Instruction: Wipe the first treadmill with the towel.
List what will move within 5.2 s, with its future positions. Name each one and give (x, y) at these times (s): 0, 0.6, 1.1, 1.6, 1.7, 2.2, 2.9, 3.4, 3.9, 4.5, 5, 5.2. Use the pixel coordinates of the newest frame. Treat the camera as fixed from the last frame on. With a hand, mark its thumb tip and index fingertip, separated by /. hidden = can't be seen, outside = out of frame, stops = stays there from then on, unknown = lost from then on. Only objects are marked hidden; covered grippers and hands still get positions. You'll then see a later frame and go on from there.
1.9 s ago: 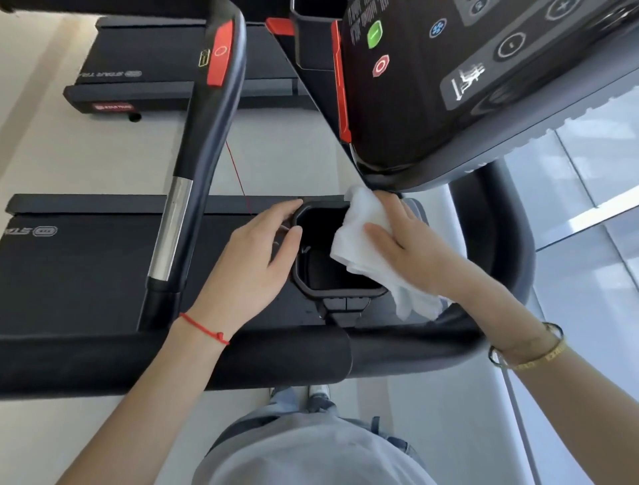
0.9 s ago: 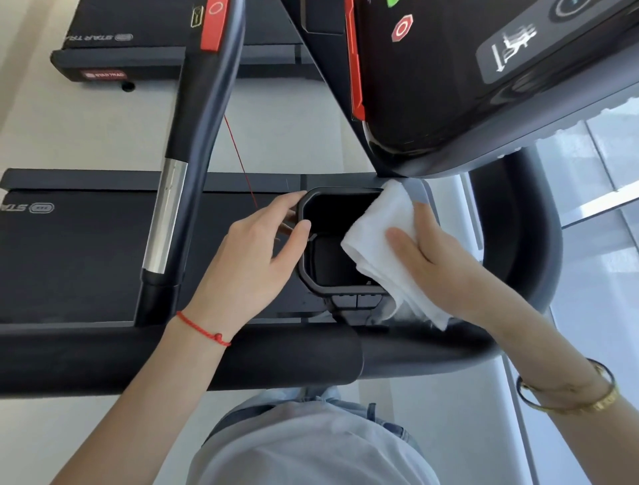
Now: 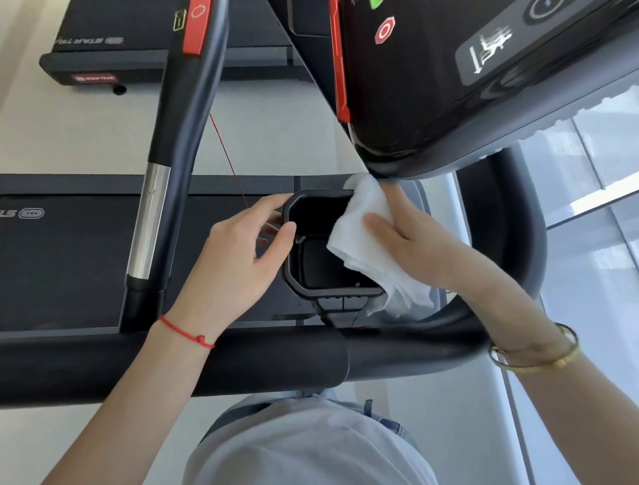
white towel: (370, 244) (357, 235) (328, 222) (340, 226) (350, 229) (373, 257) (364, 238) (371, 255) (360, 233) (310, 221) (322, 223) (354, 228)
left hand: (290, 225)/(297, 194) (292, 225)/(291, 204) (290, 225)/(292, 209) (292, 225)/(293, 208) (292, 224)/(292, 207) (293, 224)/(293, 210) (292, 225)/(290, 211) (292, 225)/(289, 212) (287, 235)/(285, 212) (264, 247)/(268, 227) (263, 235)/(265, 215) (279, 236)/(281, 204)
right hand: (367, 211)/(364, 190) (359, 214)/(348, 171) (325, 201)/(309, 174) (343, 205)/(334, 173) (358, 220)/(353, 175) (371, 243)/(385, 243) (356, 202)/(355, 180) (377, 244)/(387, 218) (350, 202)/(344, 179) (290, 201)/(271, 192) (308, 199)/(320, 176) (349, 221)/(359, 174)

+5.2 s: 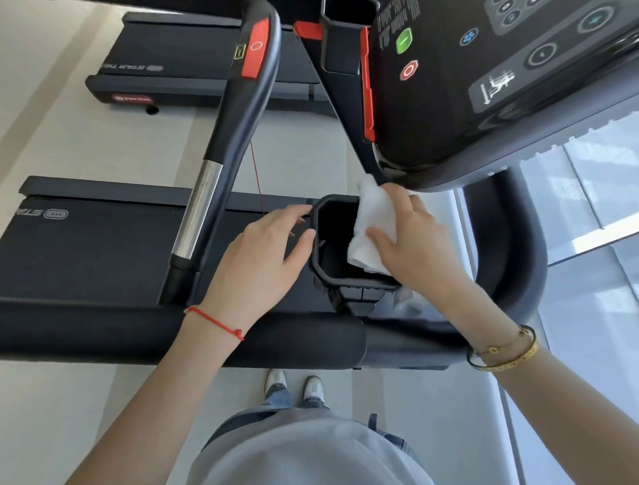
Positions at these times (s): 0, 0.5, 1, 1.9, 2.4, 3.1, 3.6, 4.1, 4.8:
white towel: (373, 233) (392, 257) (394, 265) (361, 259) (356, 250) (356, 256) (360, 251) (353, 256) (359, 261)
left hand: (310, 230)/(312, 204) (324, 229)/(318, 194) (323, 229)/(322, 197) (319, 233)/(317, 194) stops
right hand: (370, 225)/(381, 185) (386, 242)/(405, 240) (398, 246)/(415, 264) (333, 246)/(354, 243) (349, 250)/(332, 240) (346, 260)/(345, 253) (350, 266)/(351, 262) (347, 263)/(350, 265) (349, 258)/(346, 263)

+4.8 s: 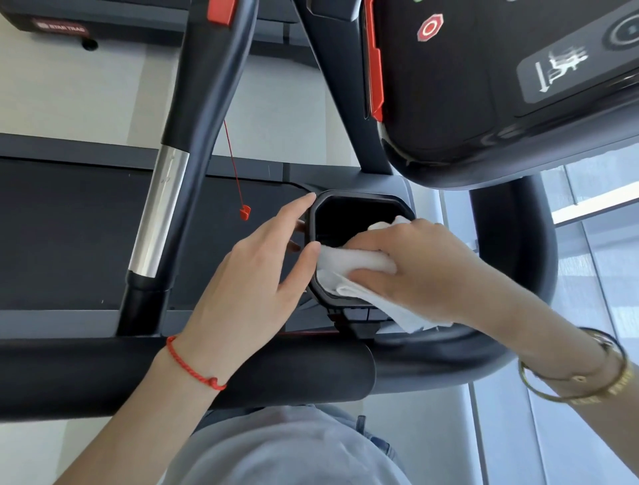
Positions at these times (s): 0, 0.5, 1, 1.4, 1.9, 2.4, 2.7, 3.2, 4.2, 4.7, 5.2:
white towel: (361, 270) (351, 260) (371, 262) (399, 271) (385, 260) (393, 255) (407, 244) (400, 259) (363, 225) (318, 232) (336, 216)
left hand: (317, 248)/(316, 193) (318, 247)/(317, 192) (317, 246)/(316, 192) (316, 243)/(316, 192) (314, 241)/(315, 193) (312, 241)/(314, 192) (313, 242)/(315, 192) (313, 244)/(313, 193) (317, 245)/(311, 195) (272, 253)/(275, 248) (293, 247)/(291, 209)
right hand: (350, 268)/(345, 270) (336, 258)/(339, 258) (375, 259)/(373, 235) (417, 307)/(437, 241) (395, 258)/(394, 205) (402, 260)/(419, 215) (420, 228)/(437, 234) (416, 248)/(413, 213) (375, 213)/(376, 171) (316, 223)/(289, 210) (337, 191)/(338, 169)

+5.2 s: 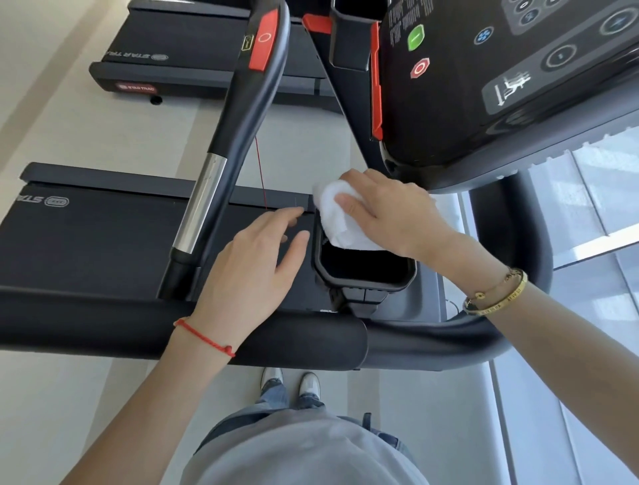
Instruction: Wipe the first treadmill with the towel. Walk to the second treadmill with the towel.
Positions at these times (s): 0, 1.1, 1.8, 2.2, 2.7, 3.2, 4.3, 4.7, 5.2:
white towel: (342, 217) (363, 252) (322, 337) (231, 326) (194, 321) (99, 338) outside outside outside
left hand: (302, 233)/(303, 206) (309, 253)/(311, 218) (241, 316)/(257, 287) (123, 325)/(143, 303) (70, 324)/(89, 297) outside outside outside outside
right hand: (342, 193)/(345, 178) (371, 282)/(365, 247) (343, 360)/(328, 317) (246, 340)/(241, 300) (189, 336)/(208, 297) (139, 361)/(92, 316) outside outside outside

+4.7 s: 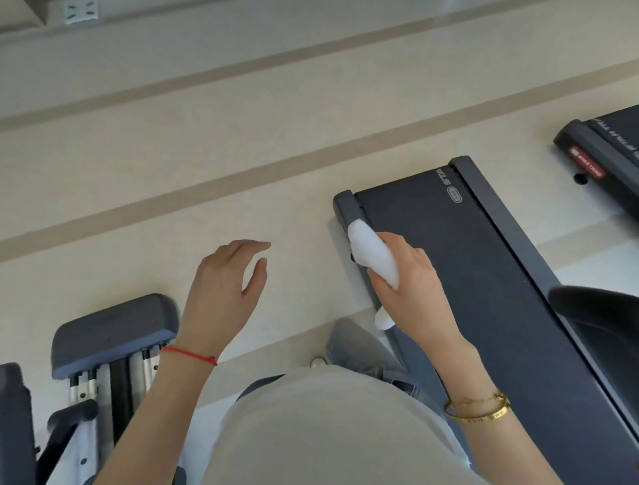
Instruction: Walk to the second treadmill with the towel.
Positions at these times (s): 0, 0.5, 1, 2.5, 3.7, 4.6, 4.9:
white towel: (374, 260) (357, 101) (363, 20) outside outside outside outside
left hand: (257, 264)/(264, 249) (272, 101)/(277, 95) (296, 4)/(301, 3) outside outside outside outside
right hand: (375, 270)/(374, 242) (356, 106)/(358, 87) (363, 25)/(366, 12) outside outside outside outside

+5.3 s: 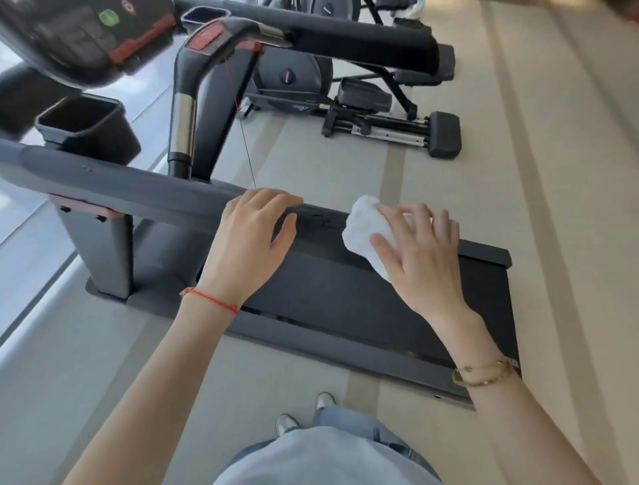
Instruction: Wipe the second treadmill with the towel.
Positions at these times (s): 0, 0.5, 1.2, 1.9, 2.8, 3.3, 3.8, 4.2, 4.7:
white towel: (370, 233) (346, 233) (210, 199) (209, 193) (320, 217) (349, 224) (386, 234) (395, 241) (362, 231)
left hand: (286, 216)/(295, 203) (282, 208)/(290, 200) (167, 169)/(175, 159) (148, 166)/(159, 175) (247, 181)/(258, 185) (291, 190)/(299, 198) (298, 188)/(288, 212) (294, 187)/(286, 212) (288, 189)/(283, 214)
right hand: (381, 228)/(385, 205) (346, 222)/(346, 205) (194, 185)/(222, 180) (217, 170)/(230, 197) (333, 192)/(337, 218) (369, 199)/(370, 231) (403, 207)/(398, 236) (411, 219)/(404, 233) (366, 213)/(373, 218)

